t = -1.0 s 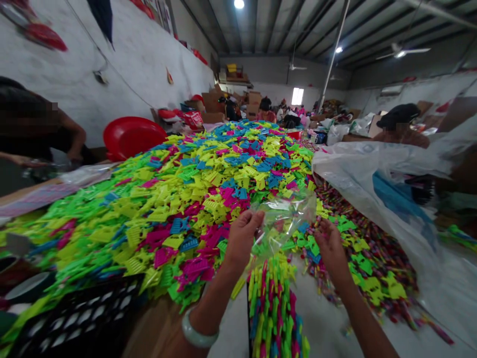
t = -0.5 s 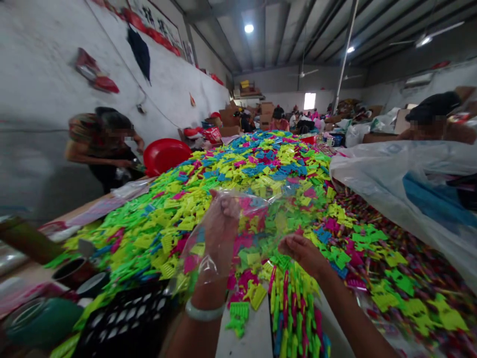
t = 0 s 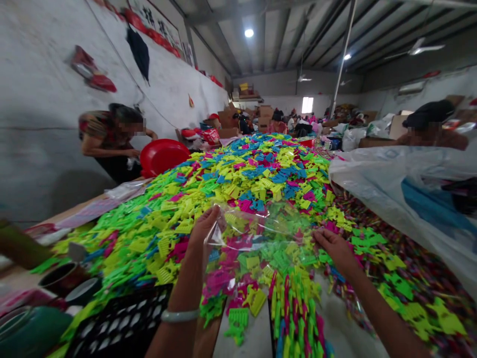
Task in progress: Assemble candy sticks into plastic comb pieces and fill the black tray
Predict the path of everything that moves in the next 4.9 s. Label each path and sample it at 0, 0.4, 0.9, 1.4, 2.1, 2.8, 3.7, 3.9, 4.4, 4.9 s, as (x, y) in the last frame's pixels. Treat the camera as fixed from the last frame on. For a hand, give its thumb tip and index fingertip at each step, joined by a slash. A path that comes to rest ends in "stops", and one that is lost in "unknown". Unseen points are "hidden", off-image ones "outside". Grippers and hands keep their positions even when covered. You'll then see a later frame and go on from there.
clear plastic bag: (261, 244) (268, 241) (268, 247) (276, 244) (283, 234) (278, 245) (280, 266) (277, 280) (276, 288) (274, 286)
tray filled with colorful candy toys: (297, 316) (297, 316) (297, 316) (297, 316) (297, 316) (297, 316) (297, 316) (316, 357) outside outside
left hand: (221, 206)/(219, 214) (226, 230)/(223, 228) (233, 229)/(224, 230) (286, 234)/(284, 247) (277, 230)/(279, 230) (276, 257)/(277, 265) (271, 310)/(275, 306) (276, 328)/(277, 321) (287, 341)/(281, 328) (283, 328)/(286, 341)
right hand: (314, 234)/(312, 239) (316, 231)/(317, 241) (316, 240)/(324, 247) (314, 250)/(324, 261) (323, 244)/(317, 238) (306, 257)/(300, 250) (311, 302)/(304, 301) (322, 317)/(311, 315) (324, 327)/(315, 323) (321, 325)/(316, 334)

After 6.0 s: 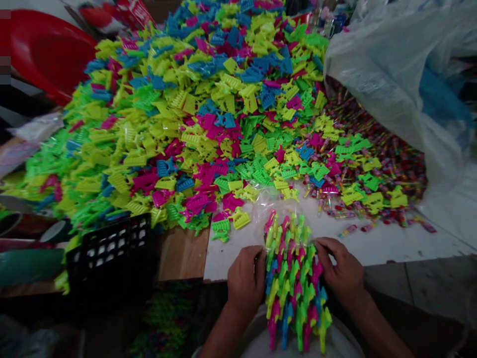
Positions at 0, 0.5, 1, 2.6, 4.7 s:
clear plastic bag: (282, 221) (289, 238) (292, 244) outside hidden
tray filled with colorful candy toys: (295, 278) (294, 275) (295, 272) outside hidden
left hand: (262, 255)/(264, 252) (262, 300)/(269, 296) (263, 307)/(266, 315) outside unknown
right hand: (318, 248)/(313, 244) (336, 303)/(327, 296) (341, 304)/(337, 308) outside (227, 344)/(222, 334)

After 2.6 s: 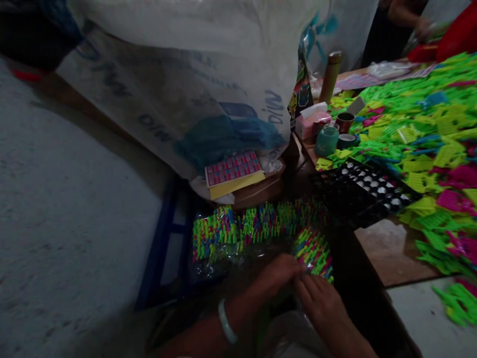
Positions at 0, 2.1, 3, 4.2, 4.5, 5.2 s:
black perforated tray: (369, 186) (369, 186) (418, 313) outside outside outside
right hand: (305, 288)/(293, 280) (338, 313)/(339, 301) unknown

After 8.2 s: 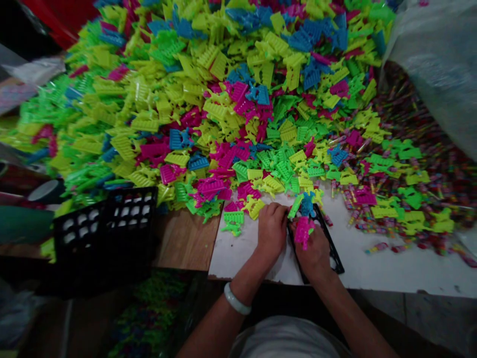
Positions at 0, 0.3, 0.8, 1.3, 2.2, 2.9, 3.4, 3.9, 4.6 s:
green comb toy with candy stick: (295, 206) (293, 204) (290, 201) (290, 200) (286, 201) (287, 202) (290, 199) stops
green comb toy with candy stick: hidden hidden hidden hidden (328, 209) (295, 231) (298, 226) stops
blue comb toy with candy stick: (338, 155) (338, 155) (338, 155) (338, 155) (338, 155) (338, 155) (341, 164) (318, 231) (301, 246)
left hand: (286, 214)/(290, 212) (284, 214)/(289, 211) (284, 213)/(288, 214) (284, 214)/(288, 214) (283, 213)/(286, 212) (280, 220)/(283, 215) (287, 232)/(291, 215) stops

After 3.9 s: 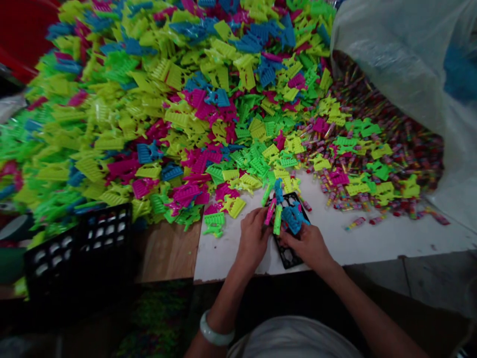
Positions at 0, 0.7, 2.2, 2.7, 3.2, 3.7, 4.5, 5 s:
blue comb toy with candy stick: (294, 218) (283, 236) stops
pink comb toy with candy stick: (338, 178) (338, 178) (289, 249) (288, 250) stops
yellow comb toy with candy stick: (321, 162) (321, 162) (322, 163) (294, 190) (283, 205) stops
green comb toy with candy stick: (345, 145) (345, 145) (345, 145) (345, 145) (345, 145) (339, 151) (329, 161) (297, 182)
right hand: (280, 232)/(280, 233) (340, 190)/(345, 194) (322, 177)/(325, 179) (283, 207)/(288, 205) (284, 210)/(283, 210) (357, 136)/(350, 124) (313, 178)/(314, 181) (286, 193)/(288, 199)

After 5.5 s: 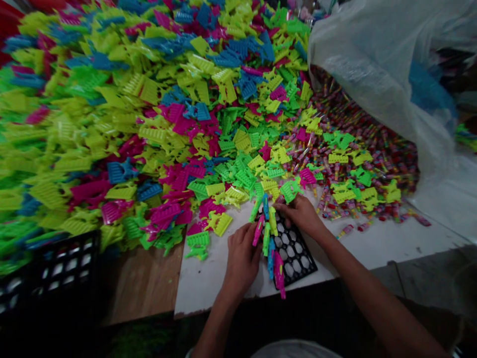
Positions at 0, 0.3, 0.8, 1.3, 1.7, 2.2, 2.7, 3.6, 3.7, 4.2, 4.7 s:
green comb toy with candy stick: (291, 189) (273, 201) (275, 200) (276, 199) (275, 197) (274, 199) (276, 199) (274, 197) (274, 198) (274, 199) (278, 200)
pink comb toy with candy stick: (307, 177) (307, 177) (301, 172) (291, 207) (280, 216) (279, 217) (281, 218) (279, 212) (279, 213) (281, 212) (283, 216)
yellow comb toy with candy stick: (342, 191) (342, 191) (342, 191) (342, 191) (333, 195) (320, 201) (298, 246) (278, 232) (280, 235) (278, 230) (281, 241)
right hand: (276, 204)/(279, 210) (273, 213)/(268, 208) (312, 181)/(313, 180) (279, 221)/(279, 222) (329, 198)/(327, 197) (304, 215)/(308, 212) (282, 245)/(278, 243) (278, 239)/(272, 236) (280, 241)/(273, 240) (277, 236)/(272, 233) (277, 243)/(271, 236)

